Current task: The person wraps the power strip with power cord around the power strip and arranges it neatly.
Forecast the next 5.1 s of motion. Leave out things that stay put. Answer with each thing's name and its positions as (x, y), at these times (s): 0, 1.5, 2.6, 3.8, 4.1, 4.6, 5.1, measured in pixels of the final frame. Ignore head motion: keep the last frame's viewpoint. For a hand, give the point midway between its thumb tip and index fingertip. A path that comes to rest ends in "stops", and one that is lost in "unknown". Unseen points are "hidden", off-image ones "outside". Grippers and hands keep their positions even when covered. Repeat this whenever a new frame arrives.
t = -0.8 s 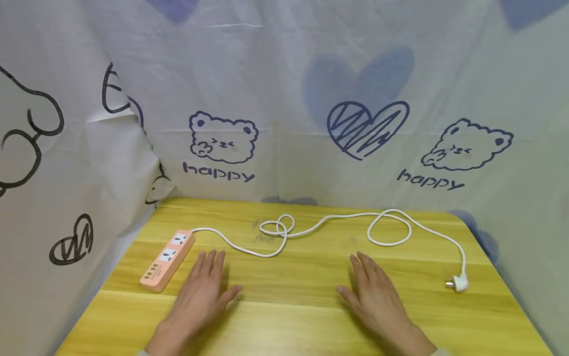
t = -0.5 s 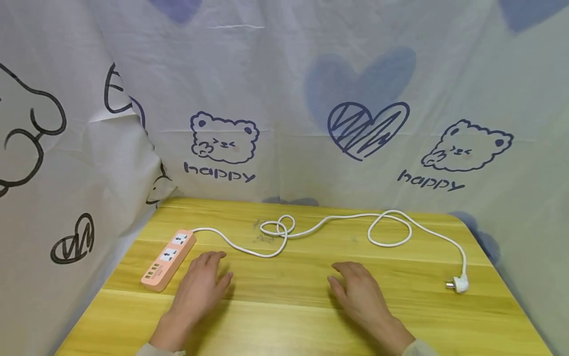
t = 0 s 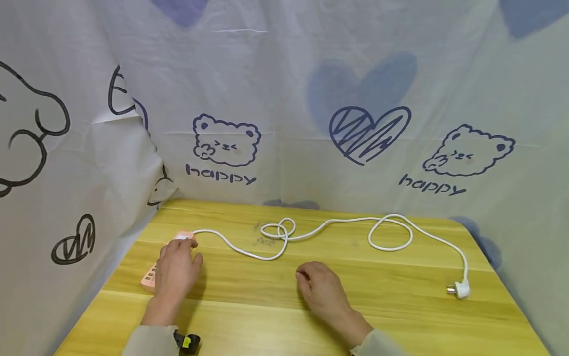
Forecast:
pink power strip with white cord: (168, 260) (223, 233) (256, 232) (252, 240) (257, 242) (251, 228) (265, 230)
left hand: (201, 245) (224, 229) (266, 226) (259, 232) (265, 234) (257, 224) (267, 230)
right hand: (296, 270) (277, 240) (301, 245) (324, 272) (322, 267) (343, 235) (310, 264)

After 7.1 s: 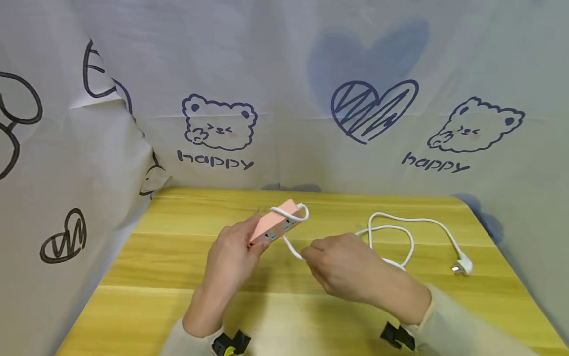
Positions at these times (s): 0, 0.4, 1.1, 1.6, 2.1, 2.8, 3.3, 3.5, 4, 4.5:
pink power strip with white cord: (273, 226) (287, 282) (279, 241) (232, 206) (188, 196) (243, 212) (244, 208) (232, 202) (290, 256) (302, 268)
left hand: (264, 226) (287, 273) (277, 239) (234, 205) (200, 195) (247, 208) (243, 207) (234, 208) (283, 252) (295, 261)
right hand: (309, 258) (299, 252) (286, 252) (303, 267) (353, 231) (312, 258) (329, 240) (323, 253) (303, 226) (308, 216)

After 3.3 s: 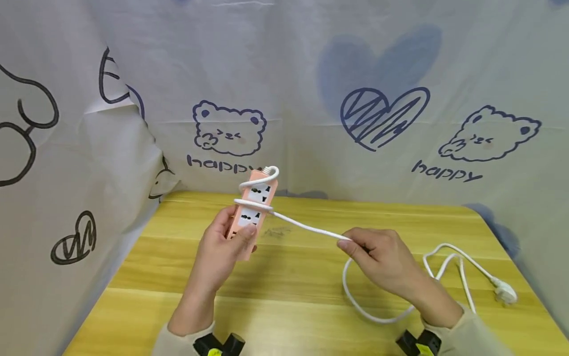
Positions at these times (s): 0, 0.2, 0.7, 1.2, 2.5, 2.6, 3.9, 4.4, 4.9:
pink power strip with white cord: (252, 214) (240, 207) (297, 263) (310, 276) (264, 214) (260, 212) (303, 248) (288, 223) (241, 201)
left hand: (250, 213) (241, 213) (290, 259) (302, 269) (263, 221) (262, 221) (296, 254) (282, 232) (245, 212)
right hand: (337, 248) (331, 261) (311, 233) (316, 223) (320, 253) (320, 255) (296, 230) (297, 246) (318, 241)

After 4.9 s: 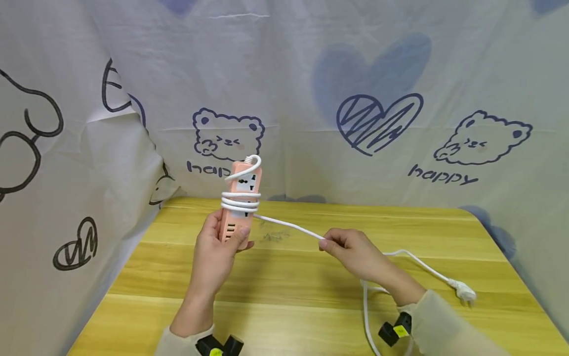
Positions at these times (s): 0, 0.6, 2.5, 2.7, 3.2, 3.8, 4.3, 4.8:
pink power strip with white cord: (240, 205) (242, 208) (296, 237) (262, 210) (244, 203) (248, 205) (264, 213) (293, 247)
left hand: (243, 216) (239, 219) (283, 242) (263, 223) (247, 217) (250, 218) (256, 223) (281, 249)

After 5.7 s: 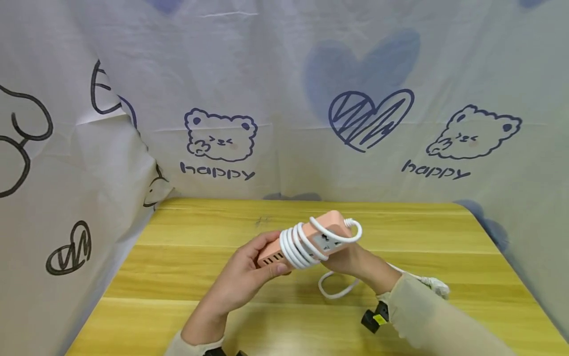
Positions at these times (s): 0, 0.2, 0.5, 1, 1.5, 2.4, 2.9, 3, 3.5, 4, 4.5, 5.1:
pink power strip with white cord: (301, 244) (296, 236) (284, 228) (238, 200) (237, 202) (246, 209) (280, 235) (290, 249) (310, 266) (300, 246) (282, 225) (267, 223)
left hand: (288, 246) (283, 236) (275, 232) (238, 212) (234, 215) (238, 219) (266, 241) (277, 250) (297, 266) (288, 248) (274, 234) (258, 232)

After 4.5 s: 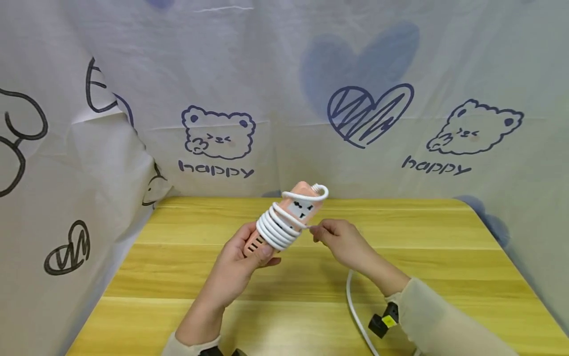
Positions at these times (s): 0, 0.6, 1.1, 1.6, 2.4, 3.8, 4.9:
pink power strip with white cord: (281, 223) (265, 221) (295, 266) (303, 280) (291, 244) (273, 241) (291, 278)
left hand: (273, 232) (256, 230) (278, 263) (287, 276) (277, 244) (258, 239) (274, 278)
right hand: (309, 232) (316, 249) (311, 248) (311, 243) (309, 230) (316, 257) (301, 233)

